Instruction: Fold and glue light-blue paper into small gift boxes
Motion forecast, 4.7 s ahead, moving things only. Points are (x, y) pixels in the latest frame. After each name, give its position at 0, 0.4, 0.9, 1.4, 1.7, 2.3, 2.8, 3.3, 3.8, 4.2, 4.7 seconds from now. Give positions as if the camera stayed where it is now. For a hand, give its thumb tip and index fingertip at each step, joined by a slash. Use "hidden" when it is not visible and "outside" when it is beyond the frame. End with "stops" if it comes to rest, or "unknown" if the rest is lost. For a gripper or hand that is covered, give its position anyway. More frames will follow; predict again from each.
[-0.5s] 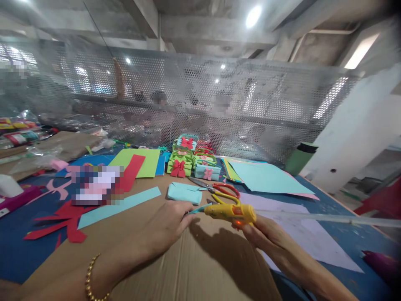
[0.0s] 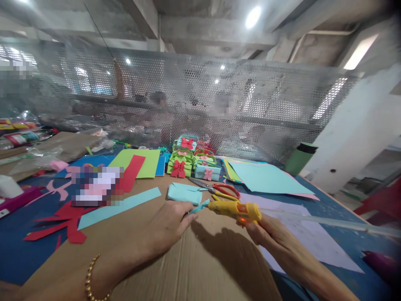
yellow hot glue gun: (239, 211) (238, 211) (235, 217) (243, 209) (237, 214) (242, 210) (237, 215) (238, 214) (242, 212) (246, 209) (273, 192)
narrow light-blue paper strip: (196, 209) (197, 209) (197, 212) (198, 209) (197, 211) (197, 209) (197, 212) (197, 211) (197, 211) (198, 209) (178, 252)
left hand: (198, 214)/(194, 222) (198, 214)/(194, 224) (198, 216)/(195, 225) (197, 214)/(194, 224) (199, 216)/(199, 222) (197, 215)/(196, 223) (197, 216)/(199, 223) (197, 216)/(198, 224) (198, 216)/(196, 224) (197, 214)/(195, 224) (208, 219)/(210, 231)
right hand: (244, 222)/(238, 231) (242, 221)/(235, 230) (241, 225)/(230, 231) (247, 218)/(246, 233) (244, 223)/(238, 235) (246, 221)/(244, 234) (242, 224)/(246, 242) (243, 224)/(251, 243) (247, 223)/(253, 240) (252, 219)/(257, 236) (260, 203)/(251, 211)

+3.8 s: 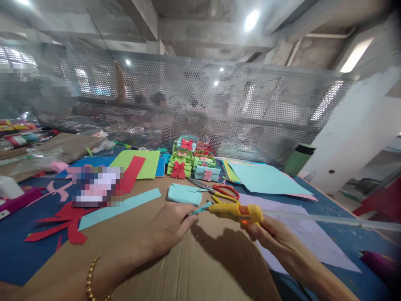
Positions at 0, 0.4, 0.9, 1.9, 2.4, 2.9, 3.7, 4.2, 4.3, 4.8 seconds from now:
yellow hot glue gun: (241, 212) (245, 209) (272, 192) (261, 198) (241, 212) (240, 214) (238, 218) (240, 217) stops
narrow light-blue paper strip: (197, 212) (197, 209) (178, 252) (177, 249) (172, 247) (178, 248) (169, 249) stops
left hand: (197, 217)/(196, 224) (197, 215)/(195, 224) (208, 219)/(210, 231) (204, 213)/(201, 220) (200, 209)/(197, 218) (201, 212)/(198, 220) (206, 217)/(201, 218) (204, 216)/(203, 216) stops
right hand: (246, 223)/(252, 240) (251, 219)/(256, 236) (258, 203)/(250, 211) (254, 207)/(253, 230) (241, 226)/(235, 234) (238, 226)/(236, 235) (236, 231)/(234, 239) (236, 228)/(234, 236) (237, 227)/(235, 236) (237, 228)/(238, 239)

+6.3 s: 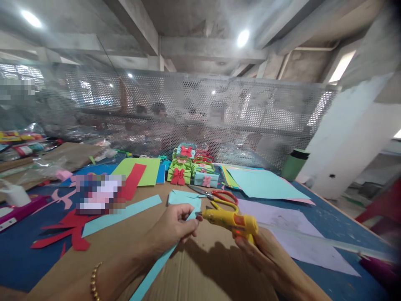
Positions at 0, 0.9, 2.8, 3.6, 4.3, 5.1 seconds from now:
yellow hot glue gun: (236, 222) (236, 222) (290, 233) stops
narrow light-blue paper strip: (167, 255) (166, 256) (261, 193) (280, 193) (251, 185) (256, 191)
folded light-blue paper box: (185, 198) (185, 198) (185, 198) (196, 203) (181, 239) (179, 248)
left hand: (202, 222)/(199, 223) (201, 222)/(199, 223) (235, 204)/(233, 202) (190, 189)/(187, 186) (186, 220)/(196, 202) (186, 229)/(189, 220)
right hand: (233, 233)/(234, 243) (233, 235)/(237, 245) (241, 183)/(237, 198) (244, 188)/(240, 192) (235, 191)/(240, 199) (222, 198)/(222, 203)

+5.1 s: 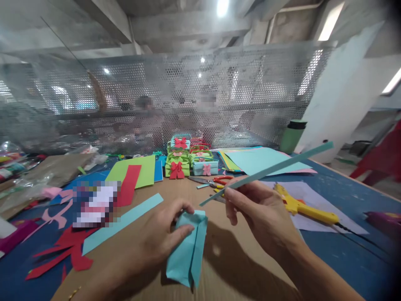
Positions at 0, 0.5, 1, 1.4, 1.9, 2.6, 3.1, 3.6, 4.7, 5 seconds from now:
narrow light-blue paper strip: (263, 174) (251, 180) (246, 181) (247, 181) (239, 189) (240, 188) (239, 188) (237, 189) (236, 190) (234, 190)
folded light-blue paper box: (187, 249) (193, 250) (193, 251) (189, 255) (184, 264) (187, 261) (183, 260) (183, 256) (183, 254) (178, 259)
left hand: (192, 225)/(194, 215) (196, 225)/(194, 213) (194, 221)/(197, 218) (195, 220)/(195, 216) (200, 217)/(197, 218) (195, 211)/(193, 214) (195, 215)/(195, 215) (191, 214)/(193, 216) (189, 216)/(189, 219) (186, 217)/(188, 223)
right hand: (226, 188)/(226, 193) (228, 183)/(225, 195) (226, 186)/(223, 197) (227, 184)/(226, 195) (220, 194)/(219, 210) (218, 192)/(219, 209) (223, 192)/(223, 204) (223, 191)/(223, 203) (220, 191)/(221, 202) (216, 195)/(216, 207)

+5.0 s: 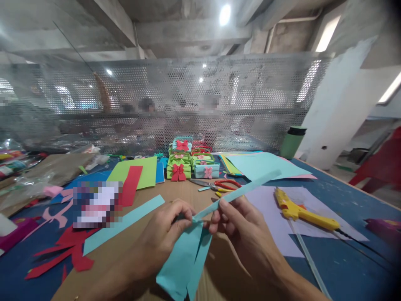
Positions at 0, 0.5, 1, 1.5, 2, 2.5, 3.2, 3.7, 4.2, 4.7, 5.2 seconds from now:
narrow light-blue paper strip: (237, 193) (242, 191) (249, 188) (253, 188) (252, 189) (255, 189) (257, 189) (238, 189) (237, 189) (256, 190) (245, 190)
folded light-blue paper box: (185, 259) (186, 259) (185, 263) (184, 265) (184, 267) (185, 267) (186, 270) (187, 271) (186, 272) (185, 273) (185, 277)
left hand: (190, 219)/(192, 226) (189, 220)/(190, 227) (190, 222)/(192, 231) (191, 224)/(193, 232) (190, 225)/(194, 233) (192, 223)/(192, 229) (195, 231)/(193, 237) (195, 230)/(194, 236) (194, 229)/(194, 234) (195, 230)/(195, 236) (195, 231)/(196, 237)
right hand: (220, 198)/(219, 210) (222, 196)/(221, 209) (218, 201)/(222, 216) (217, 206)/(219, 222) (218, 206)/(218, 221) (218, 207)/(218, 227) (206, 218)/(206, 233) (201, 213)/(212, 234) (201, 214)/(211, 235) (203, 219)/(205, 235) (200, 225)/(207, 242)

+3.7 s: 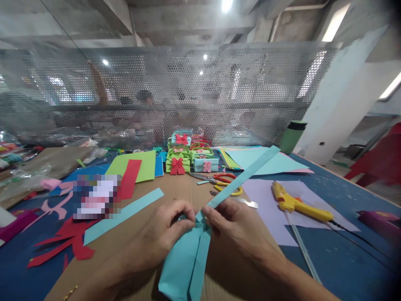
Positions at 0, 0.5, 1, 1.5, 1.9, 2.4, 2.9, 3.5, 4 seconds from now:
narrow light-blue paper strip: (238, 181) (236, 182) (256, 182) (245, 183) (230, 180) (222, 180) (221, 181) (219, 180) (220, 184)
left hand: (194, 220)/(193, 226) (193, 220)/(194, 225) (194, 221)/(194, 226) (194, 222)/(195, 228) (193, 221)/(193, 227) (193, 226)/(193, 229) (193, 225)/(195, 227) (191, 224)/(196, 221) (191, 219)/(196, 209)
right hand: (200, 205)/(211, 225) (201, 206)/(210, 226) (203, 211)/(204, 226) (200, 216)/(206, 233) (198, 212)/(206, 229) (196, 215)/(210, 231) (197, 215)/(208, 233) (195, 212)/(207, 230) (199, 226)/(197, 228)

